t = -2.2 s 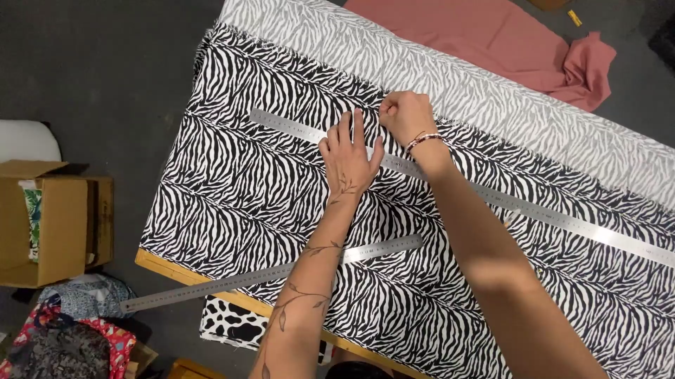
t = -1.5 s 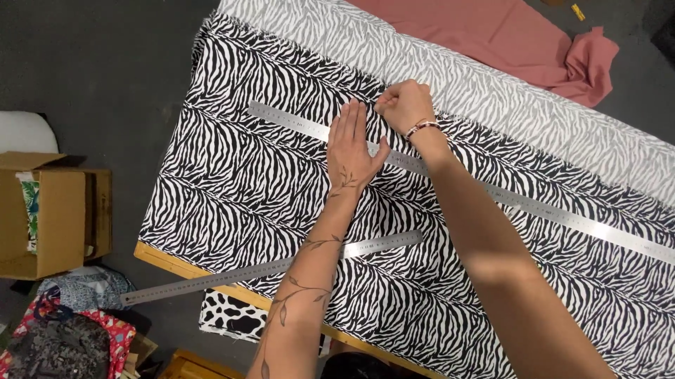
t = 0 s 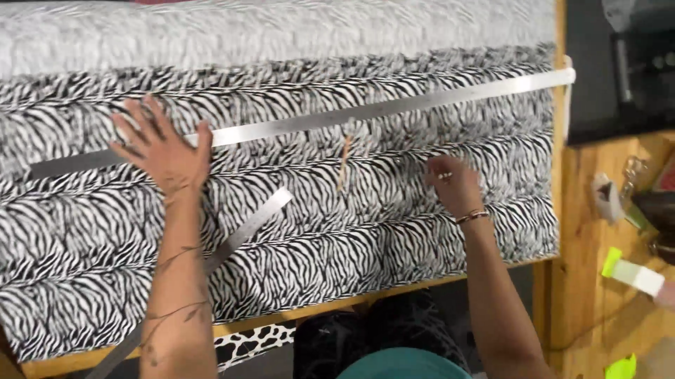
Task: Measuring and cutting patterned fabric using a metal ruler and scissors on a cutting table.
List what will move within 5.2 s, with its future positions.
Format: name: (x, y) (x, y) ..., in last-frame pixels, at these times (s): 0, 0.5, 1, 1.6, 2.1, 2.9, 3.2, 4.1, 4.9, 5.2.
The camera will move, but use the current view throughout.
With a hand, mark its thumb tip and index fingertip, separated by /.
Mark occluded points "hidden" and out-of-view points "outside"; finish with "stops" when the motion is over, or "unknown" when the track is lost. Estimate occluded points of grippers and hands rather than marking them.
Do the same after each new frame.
left hand: (205, 121)/(145, 95) (159, 231)/(113, 224) (180, 283)/(121, 291) (112, 297)/(65, 306) (61, 213)/(27, 222) (40, 126)/outside (37, 127)/outside (40, 129)/(9, 116) (59, 120)/outside (75, 124)/(36, 111)
right hand: (428, 175)/(428, 166) (430, 170)/(433, 169) (192, 263)/(187, 260) (58, 135)/(60, 136) (47, 108)/(46, 108) (61, 94)/(56, 106) (60, 90)/(59, 105) (55, 92)/(44, 107) (84, 164)/(100, 173) (230, 250)/(235, 253)

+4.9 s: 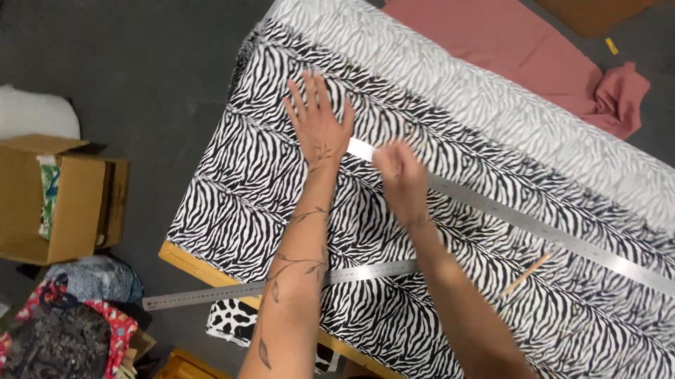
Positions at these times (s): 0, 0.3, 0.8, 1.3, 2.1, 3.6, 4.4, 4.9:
left hand: (348, 99)/(318, 71) (354, 107)/(342, 85) (460, 198)/(463, 170) (533, 300)/(521, 262) outside (563, 329)/(563, 316) (567, 334)/(567, 319) (569, 337)/(569, 331)
right hand: (376, 154)/(376, 166) (401, 285)/(401, 290) (579, 358)/(576, 357) outside (587, 352)/(592, 351) (582, 340)/(584, 331) (609, 350)/(614, 332) (596, 350)/(600, 335)

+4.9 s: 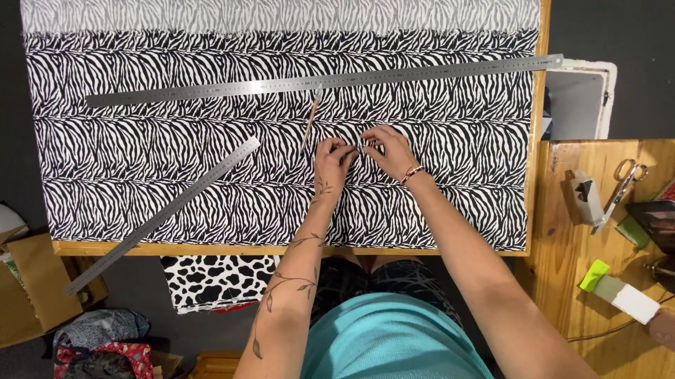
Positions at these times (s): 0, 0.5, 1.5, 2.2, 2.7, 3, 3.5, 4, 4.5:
small bunch of pins: (360, 147) (356, 155) (502, 198) (570, 241) (580, 246) (587, 249) stops
left hand: (354, 152)/(353, 147) (354, 155)/(356, 155) (404, 205)/(408, 202) (453, 223)/(457, 221) (443, 223)/(447, 217) (412, 225)/(420, 217) (374, 197)/(353, 174) (343, 162)/(319, 129) (337, 180)/(324, 148)
right hand: (367, 149)/(362, 136) (356, 161)/(361, 154) (489, 203)/(496, 200) (563, 243)/(568, 248) (586, 249)/(583, 254) (590, 242)/(583, 240) (419, 184)/(424, 176) (372, 182)/(380, 154) (343, 170)/(352, 138)

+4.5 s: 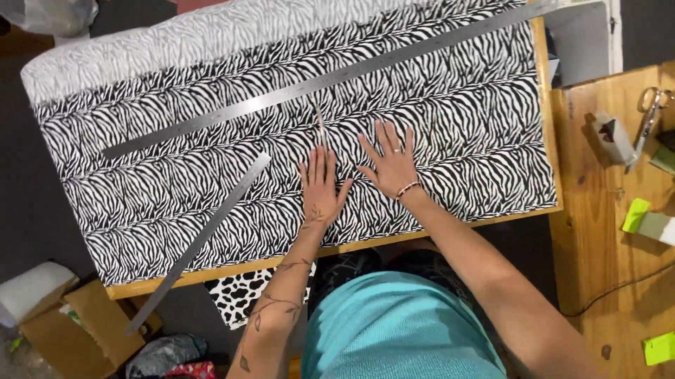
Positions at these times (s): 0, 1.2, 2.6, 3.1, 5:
long metal ruler: (329, 81) (318, 99) (291, 133) stops
thin orange pen: (321, 126) (321, 126) (302, 159) (444, 162) (606, 154)
left hand: (352, 178)/(332, 149) (321, 170)/(313, 161) (302, 163)/(300, 179) (445, 166)/(436, 171) unknown
right hand: (355, 166)/(357, 133) (367, 98)/(371, 83) (411, 120)/(413, 119) (606, 194)/(610, 195) (605, 182)/(617, 180)

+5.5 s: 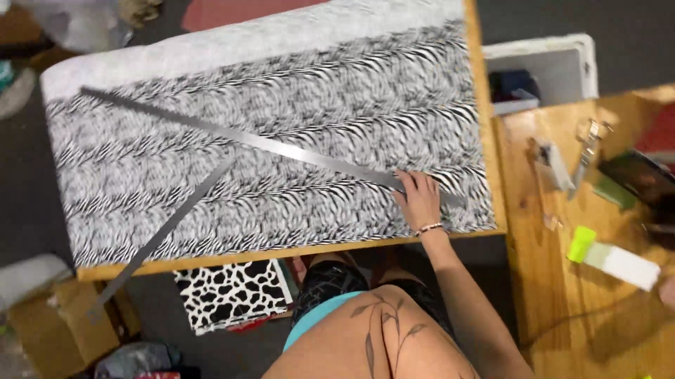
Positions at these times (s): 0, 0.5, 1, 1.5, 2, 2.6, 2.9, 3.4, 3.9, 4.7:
zebra-print fabric: (274, 137) (274, 137) (274, 137) (274, 137) (274, 137) (274, 137) (274, 137) (266, 145) (257, 145) (262, 149)
long metal ruler: (274, 146) (225, 164) (203, 171) (172, 166) (120, 159) (125, 173) stops
short metal ruler: (161, 237) (161, 237) (144, 246) (133, 213) (135, 172) (124, 192) stops
right hand: (394, 191)/(398, 174) (274, 233)/(267, 208) (206, 224)/(217, 209) (189, 228)/(192, 213) (176, 274)/(166, 251) (415, 125)/(419, 120) (465, 152)/(480, 148) (459, 165)/(470, 164) (461, 153)/(475, 149) (462, 112)/(474, 107)

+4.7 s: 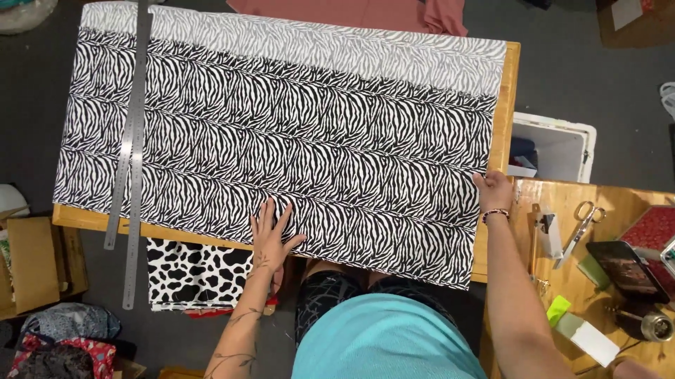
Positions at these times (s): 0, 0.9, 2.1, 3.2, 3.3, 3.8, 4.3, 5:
zebra-print fabric: (280, 142) (275, 138) (283, 130) (300, 130) (300, 130) (300, 130) (293, 137) (288, 129)
metal scissors: (579, 230) (579, 230) (579, 230) (606, 203) (607, 198) (646, 156) (417, 177) (415, 174)
right hand: (473, 175)/(485, 174) (472, 175)/(483, 174) (472, 183)/(479, 183) (583, 201)/(603, 197) (582, 200)/(608, 195) (604, 165)/(647, 135) (420, 183)/(435, 175) (429, 183)/(427, 163)

